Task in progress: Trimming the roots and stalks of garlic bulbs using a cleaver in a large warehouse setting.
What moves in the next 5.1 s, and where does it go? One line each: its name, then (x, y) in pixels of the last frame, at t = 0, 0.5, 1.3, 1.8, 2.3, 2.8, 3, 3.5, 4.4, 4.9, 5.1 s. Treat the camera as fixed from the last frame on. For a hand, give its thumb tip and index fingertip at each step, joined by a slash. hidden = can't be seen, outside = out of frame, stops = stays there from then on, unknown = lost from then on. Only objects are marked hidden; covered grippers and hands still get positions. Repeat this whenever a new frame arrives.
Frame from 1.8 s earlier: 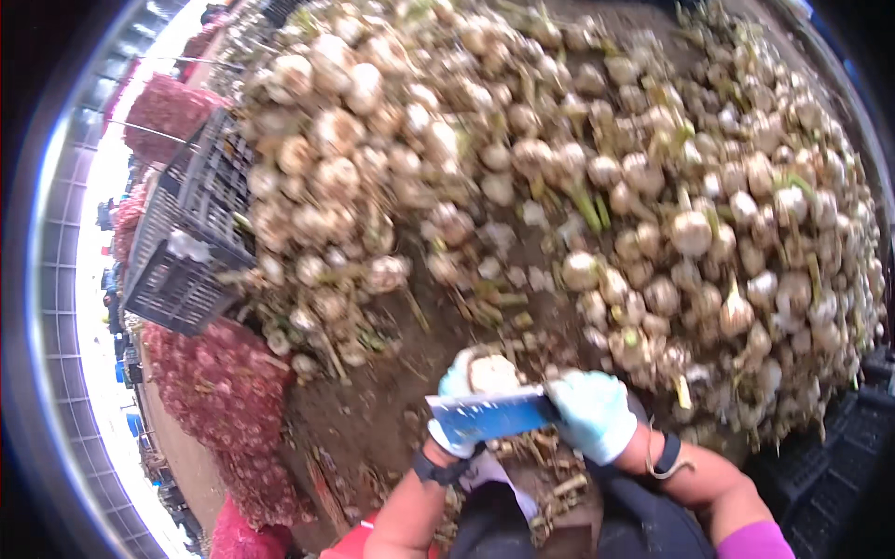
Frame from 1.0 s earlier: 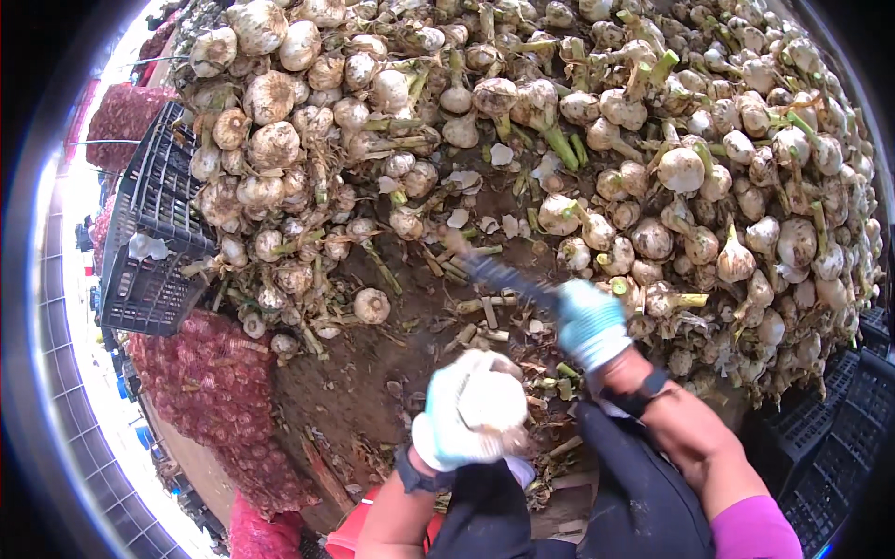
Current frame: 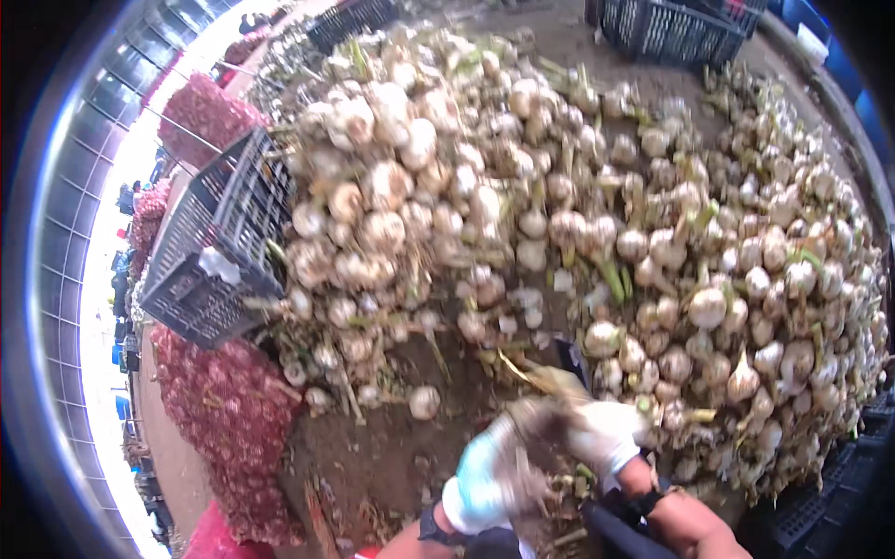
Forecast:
blue-bladed cleaver: (571, 363) (555, 390) (495, 480) (541, 380) (533, 405) (563, 385) (578, 382) (573, 385) (482, 487) (527, 399) (537, 394)
round white garlic bulb: (424, 402) (426, 412) (505, 442) (503, 473) (505, 468) (508, 432) hidden hidden hidden hidden hidden
dirt-streaked garlic bulb: (473, 327) (473, 327) (473, 327) (473, 327) (473, 327) (473, 327) (473, 327) (485, 389) (499, 445) (525, 496) (511, 458)
left hand: (520, 457)/(517, 409) (435, 434)/(409, 400) (507, 439)/(501, 422) (525, 505)/(512, 455) (487, 454)/(491, 438) (501, 429)/(498, 402) (509, 358)/(472, 345) (501, 403)/(480, 374) (476, 426)/(498, 426) (527, 487)/(532, 470) (532, 479)/(505, 431)
right hand: (550, 435)/(566, 425) (552, 438)/(569, 428) (552, 467)/(550, 457) (558, 426)/(566, 419) (530, 476)/(529, 447) (558, 433)/(568, 425) (564, 430)/(578, 422) (562, 436)/(579, 427) (546, 474)/(542, 465) (556, 436)/(561, 429) (530, 450)/(534, 447)

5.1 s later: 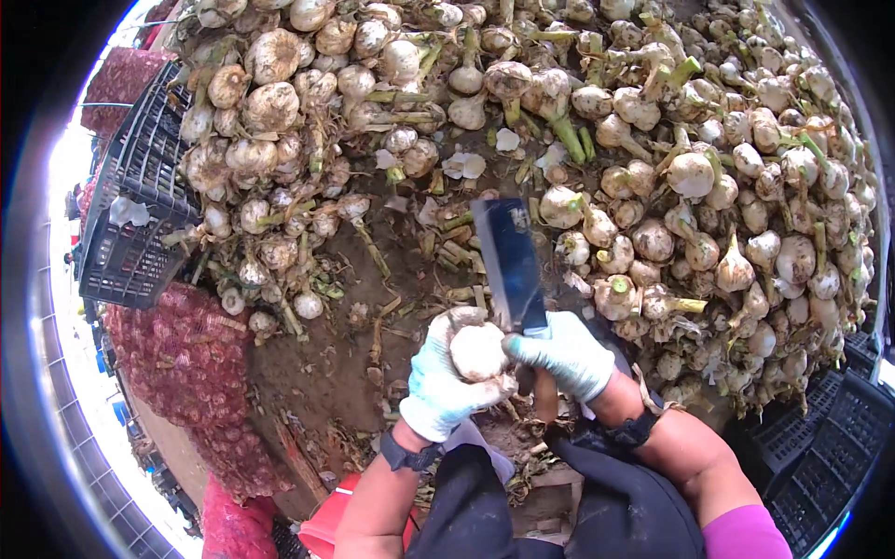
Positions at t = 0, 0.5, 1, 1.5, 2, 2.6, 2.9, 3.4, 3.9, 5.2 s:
blue-bladed cleaver: (510, 266) (462, 340) (559, 234) (492, 272) (451, 377) (545, 249) (468, 338) (562, 247) (449, 365) (503, 285)
dirt-streaked garlic bulb: (478, 352) (459, 364) hidden hidden hidden hidden hidden hidden hidden hidden
garlic bulb with long stalk: hidden hidden hidden (429, 259) (464, 329) (484, 355) (454, 365) hidden hidden hidden
small garlic bulb: hidden hidden hidden hidden (410, 295) (410, 295) (410, 295) (425, 300) (461, 322) (437, 338)
left hand: (509, 379)/(473, 315) (463, 342)/(462, 327) (403, 229)/(358, 202) (431, 271)/(412, 235) (455, 325)/(461, 307) (444, 340)/(441, 315) (468, 341)/(460, 321) (439, 316)/(412, 272) (449, 311)/(461, 294) (443, 330)/(442, 310)
right hand: (504, 340)/(510, 335) (514, 342)/(515, 315) (541, 303)/(555, 293) (531, 309)/(535, 290) (521, 352)/(515, 337) (500, 367)/(502, 330) (536, 337)/(519, 312) (550, 314)/(562, 301) (523, 354)/(520, 339) (548, 321)/(553, 307)

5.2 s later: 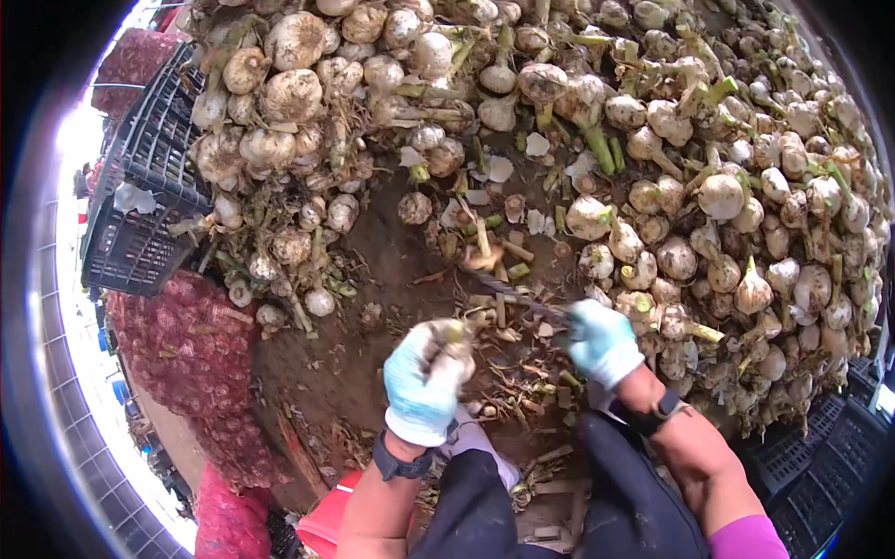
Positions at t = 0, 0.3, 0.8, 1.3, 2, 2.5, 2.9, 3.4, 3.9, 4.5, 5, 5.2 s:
blue-bladed cleaver: (517, 296) (562, 258) (491, 307) (484, 390) (539, 281) (573, 251) (627, 266) (756, 328) (833, 439) (827, 437) (819, 473) (788, 486)
small brownish garlic bulb: (414, 208) (391, 204) (487, 279) (496, 339) (500, 356) (584, 314) hidden hidden hidden hidden hidden hidden
red plastic bucket: (324, 520) (324, 520) (324, 520) (324, 520) (324, 520) (324, 520) (324, 520) (324, 520) outside (350, 531) (273, 480) (278, 458)
left hand: (458, 344)/(458, 322) (425, 205)/(402, 198) (479, 304)/(477, 262) (512, 341)/(500, 318) (499, 339)/(503, 334) (535, 322)/(530, 274) (521, 283)/(505, 227) (418, 470)/(384, 444) (364, 529)/(403, 509) (381, 520)/(379, 508) (285, 487)/(310, 462) outside
right hand: (561, 335)/(567, 321) (550, 324)/(568, 314) (548, 330)/(552, 305) (548, 365)/(541, 345) (528, 360)/(532, 321) (557, 331)/(565, 321) (586, 339)/(593, 324) (698, 385)/(706, 368) (781, 470)/(787, 457) (781, 465)/(788, 454) (762, 504)/(770, 498) (735, 516)/(738, 510)

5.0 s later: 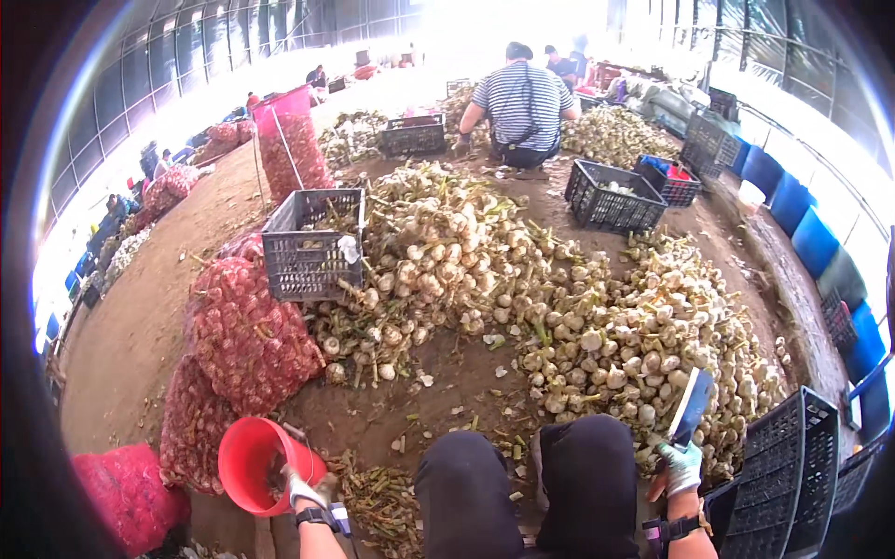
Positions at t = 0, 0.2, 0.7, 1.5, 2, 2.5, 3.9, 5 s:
blue-bladed cleaver: (691, 407) (681, 434) (688, 430) (678, 447) (600, 311) (602, 319) (481, 372) (480, 387)
left hand: (294, 462)/(317, 467) (393, 424)/(389, 396) (778, 487)/(778, 399) (726, 400)/(658, 296) (504, 338)/(496, 315) (545, 326)/(546, 313) (481, 368)/(477, 358) (473, 361)/(482, 363)
right hand: (665, 446)/(671, 443) (657, 472)/(659, 473) (647, 486)/(649, 485) (651, 485)/(648, 483) (581, 339)/(583, 341) (578, 338)/(580, 340) (508, 381)/(510, 374) (511, 387)/(507, 376)

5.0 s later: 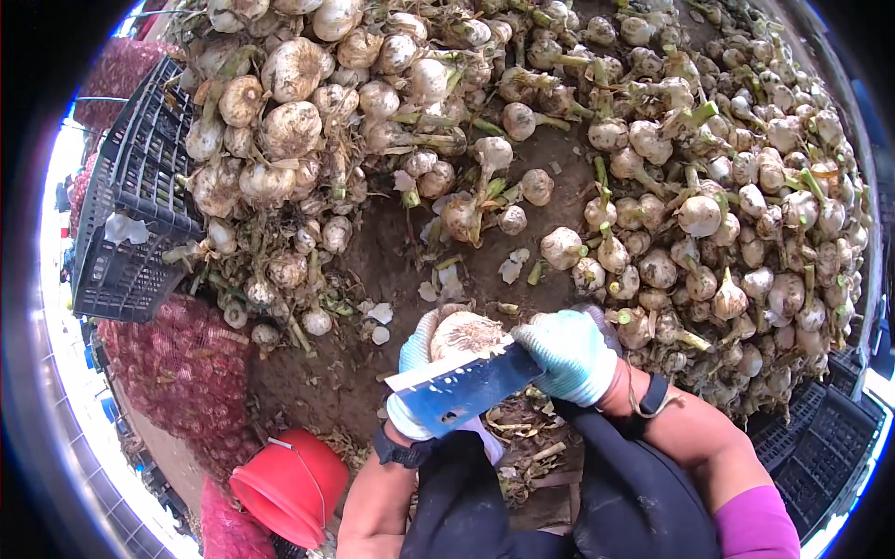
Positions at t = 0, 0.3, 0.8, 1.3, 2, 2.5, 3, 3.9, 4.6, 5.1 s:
blue-bladed cleaver: (467, 386) (534, 259) (518, 253) (500, 311) (585, 201) (581, 228) (540, 255) (483, 347) (489, 304) (624, 203)
large garlic bulb: (467, 340) (473, 388) (485, 357) (466, 341) (741, 160) hidden hidden hidden hidden hidden
garlic bulb with green stalk: (461, 217) (461, 217) (461, 217) (461, 217) (461, 217) (454, 216) (490, 288) (474, 335) (479, 342) (860, 208)
tiny white garlic bulb: (513, 219) (513, 219) (513, 219) (513, 219) (513, 219) (513, 219) (513, 219) (513, 219) (513, 219) (462, 211)
left hand: (438, 318)/(460, 309) (459, 385)/(482, 345) (418, 331)/(424, 300) (480, 349)/(465, 313) (542, 233)/(548, 199) (463, 204)/(448, 215) (499, 323)/(485, 258) (508, 379)/(491, 326) (490, 337)/(487, 315) (534, 268)/(551, 231)
right hand: (533, 363)/(522, 343) (565, 303)/(564, 296) (511, 368)/(510, 326) (551, 326)/(541, 311) (568, 292)/(579, 279) (565, 295)/(580, 289) (563, 313)/(572, 287) (546, 320)/(540, 305) (541, 334)/(537, 304) (591, 269)/(601, 256)

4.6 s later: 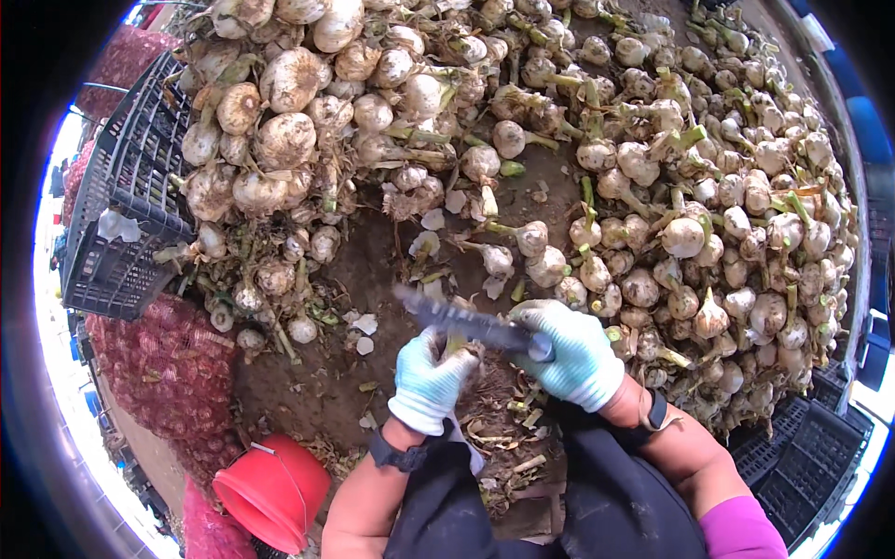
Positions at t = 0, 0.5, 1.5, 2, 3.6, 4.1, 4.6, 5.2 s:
blue-bladed cleaver: (468, 321) (606, 223) (620, 230) (549, 250) (466, 332) (585, 242) (594, 243) (538, 267)
garlic bulb with green stalk: (459, 358) (844, 229) hidden hidden hidden hidden hidden hidden
tiny white garlic bulb: (496, 260) (452, 247) (302, 207) hidden hidden hidden hidden hidden
tan garlic bulb with stalk: (531, 238) (531, 238) (531, 238) (514, 259) (448, 362) hidden hidden hidden
pinkish garlic bulb: hidden hidden hidden hidden hidden hidden (431, 231) (476, 265)
left hand: (470, 354)/(466, 332) (513, 288)/(531, 251) (303, 209)/(312, 182) (512, 283)/(507, 236) (445, 344)/(450, 328) (411, 191)/(352, 190) (444, 318)/(424, 293) (493, 290)/(478, 239)
right hand: (519, 352)/(516, 322) (570, 288)/(580, 275) (579, 296)/(593, 293) (579, 309)/(587, 297) (521, 338)/(521, 321) (556, 307)/(565, 300) (565, 310)/(572, 303) (553, 334)/(563, 309)

